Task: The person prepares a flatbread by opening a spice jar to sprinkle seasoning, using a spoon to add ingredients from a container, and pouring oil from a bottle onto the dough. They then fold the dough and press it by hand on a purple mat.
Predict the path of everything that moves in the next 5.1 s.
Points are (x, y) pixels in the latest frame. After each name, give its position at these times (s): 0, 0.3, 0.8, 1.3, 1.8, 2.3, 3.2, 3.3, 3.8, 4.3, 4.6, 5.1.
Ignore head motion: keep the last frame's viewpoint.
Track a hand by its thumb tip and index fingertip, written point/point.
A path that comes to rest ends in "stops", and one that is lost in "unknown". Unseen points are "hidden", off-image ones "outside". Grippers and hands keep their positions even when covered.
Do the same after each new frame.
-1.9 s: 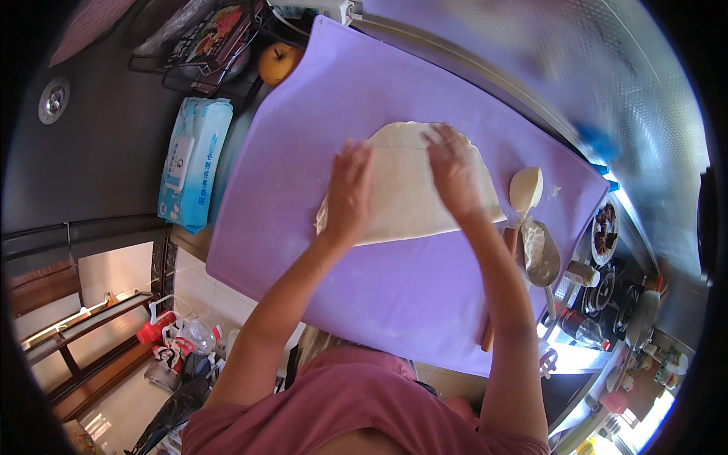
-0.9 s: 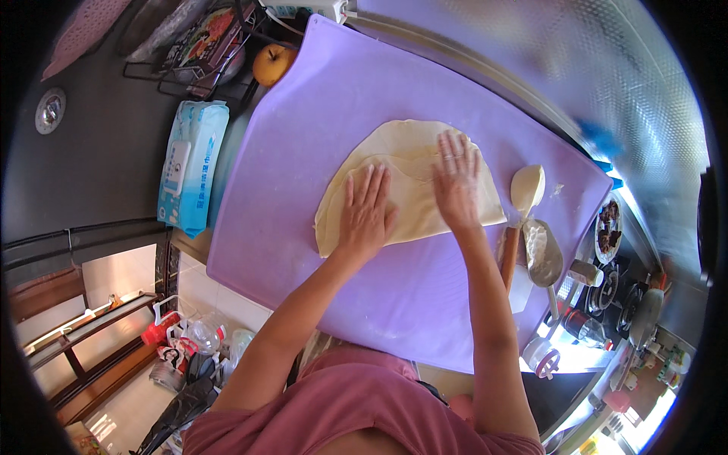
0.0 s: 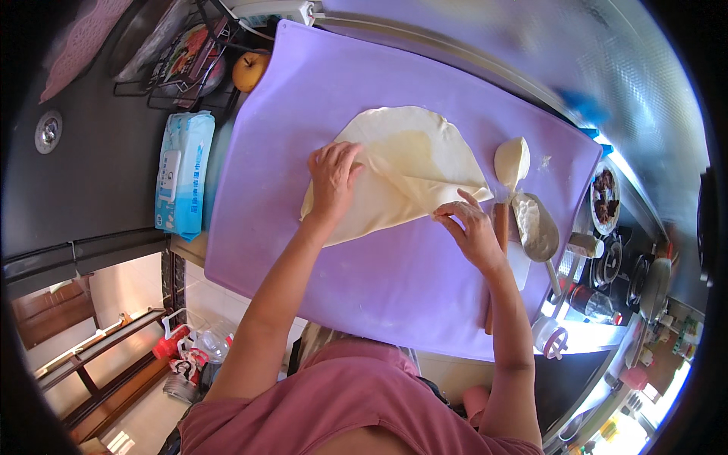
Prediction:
round flat dough sheet: (396, 176) (396, 178) (396, 204) (401, 210) (395, 209) (368, 215) (372, 219) (373, 220) (371, 218) (372, 218) (374, 221) (366, 219)
left hand: (359, 167)/(360, 152) (362, 208)/(368, 205) (386, 323)/(396, 320) (466, 155)/(475, 152) (460, 158)/(462, 151) (338, 192)/(345, 185) (362, 230)/(378, 217) (362, 242)/(375, 231) (359, 268)/(364, 265) (356, 240)/(365, 223) (336, 207)/(343, 194) (352, 185)/(353, 181)
right hand: (439, 217)/(441, 216) (453, 242)/(452, 237) (464, 300)/(464, 291) (471, 254)/(481, 246) (465, 226)/(471, 232) (374, 276)/(381, 264) (429, 288)/(432, 274) (425, 292)/(428, 277) (418, 314)/(424, 307) (384, 268)/(389, 266) (403, 259)/(403, 259) (420, 255)/(419, 255)

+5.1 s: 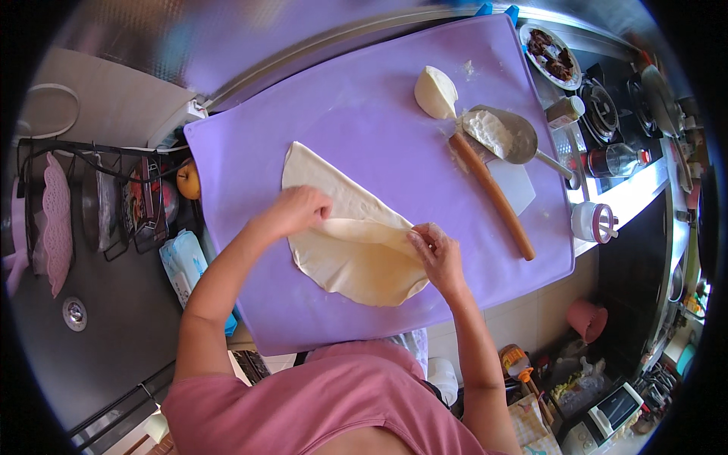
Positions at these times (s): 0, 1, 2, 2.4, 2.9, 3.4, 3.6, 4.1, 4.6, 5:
round flat dough sheet: (355, 231) (371, 207) (368, 209) (374, 207) (380, 233) (385, 234) (385, 235) (388, 234) (386, 235) (379, 226)
left hand: (322, 212)/(321, 209) (279, 202)/(271, 189) (290, 173)/(286, 163) (310, 146)/(305, 143) (342, 258)/(346, 253) (373, 223)/(352, 193) (375, 226)/(353, 199) (378, 262)/(377, 256) (368, 256)/(360, 247) (320, 184)/(320, 187)
right hand: (415, 232)/(417, 231) (449, 243)/(450, 235) (418, 166)/(414, 159) (364, 118)/(361, 108) (432, 227)/(428, 221) (374, 210)/(367, 177) (377, 217)/(371, 183) (432, 244)/(426, 239) (407, 200)/(411, 200) (372, 153)/(371, 153)

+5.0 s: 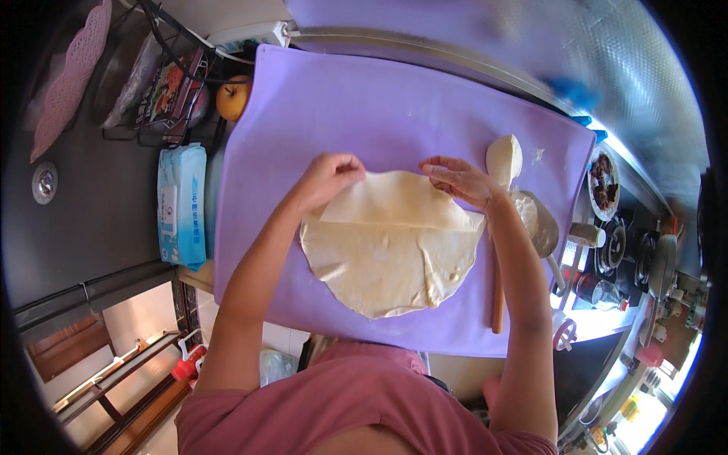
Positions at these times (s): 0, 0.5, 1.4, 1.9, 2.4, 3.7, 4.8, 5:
round flat dough sheet: (389, 239) (394, 215) stops
glass spice jar: (586, 235) (586, 235) (580, 225) (475, 271) (401, 248) (440, 188) (415, 292) (416, 298)
left hand: (362, 175)/(360, 176) (363, 110)/(361, 106) (441, 240)/(443, 231) (305, 239)/(306, 232) (299, 218)/(299, 211) (304, 212)/(306, 205) (433, 331)/(422, 273) (432, 329)/(418, 279)
right hand: (424, 175)/(420, 173) (435, 127)/(439, 115) (572, 226)/(585, 223) (456, 285)/(485, 250) (389, 265)/(392, 228) (424, 195)/(436, 164) (437, 308)/(402, 256) (438, 303)/(398, 253)

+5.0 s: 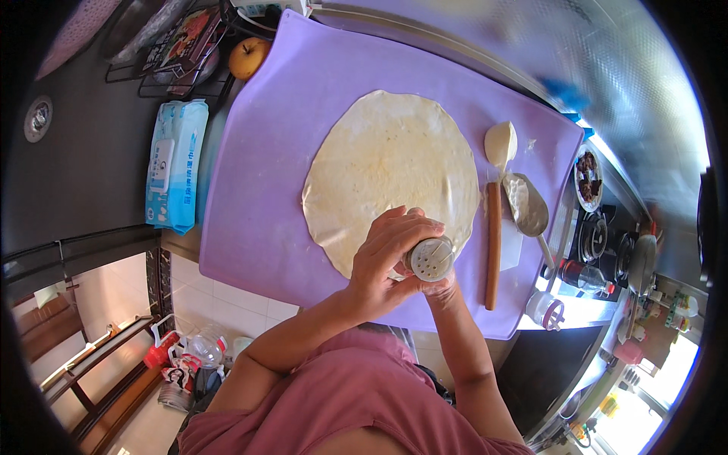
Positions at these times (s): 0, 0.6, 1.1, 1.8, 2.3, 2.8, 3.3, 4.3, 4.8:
glass spice jar: (423, 259) (421, 263) (469, 248) (404, 246) (418, 280) (477, 231) (435, 180) (435, 127) (404, 146)
left hand: (444, 287)/(435, 230) (437, 286)/(426, 227) (350, 240)/(342, 217) (328, 237)/(326, 221) (329, 239)/(331, 224) (350, 246)/(355, 231) (321, 193)/(320, 177) (313, 182)/(311, 168) (312, 181)/(312, 168)
right hand: (449, 259)/(402, 217) (450, 255)/(418, 224) (442, 253)/(482, 251) (395, 265)/(429, 251) (400, 291)/(434, 281) (456, 234)/(485, 228) (430, 186)/(456, 175) (439, 119)/(451, 122) (404, 136)/(413, 135)

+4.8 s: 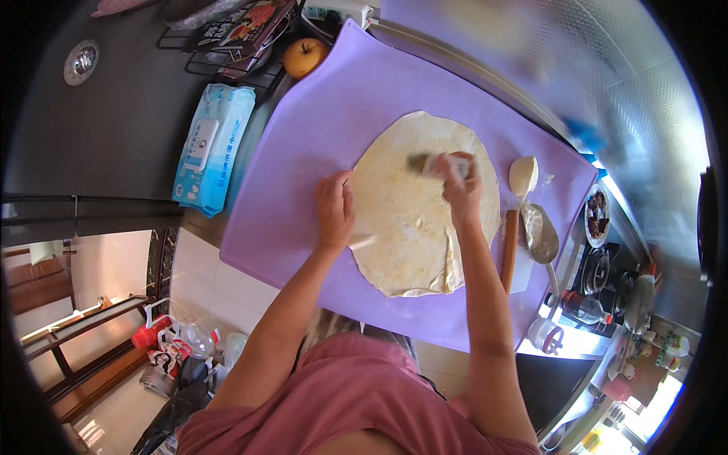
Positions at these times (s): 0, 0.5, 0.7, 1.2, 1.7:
glass spice jar: (439, 166) (471, 171) (491, 169) (485, 166) (499, 168)
right hand: (441, 157)/(448, 157) (476, 167)/(479, 169) (484, 165)/(489, 167) (501, 156)/(503, 160) (511, 157)/(515, 162)

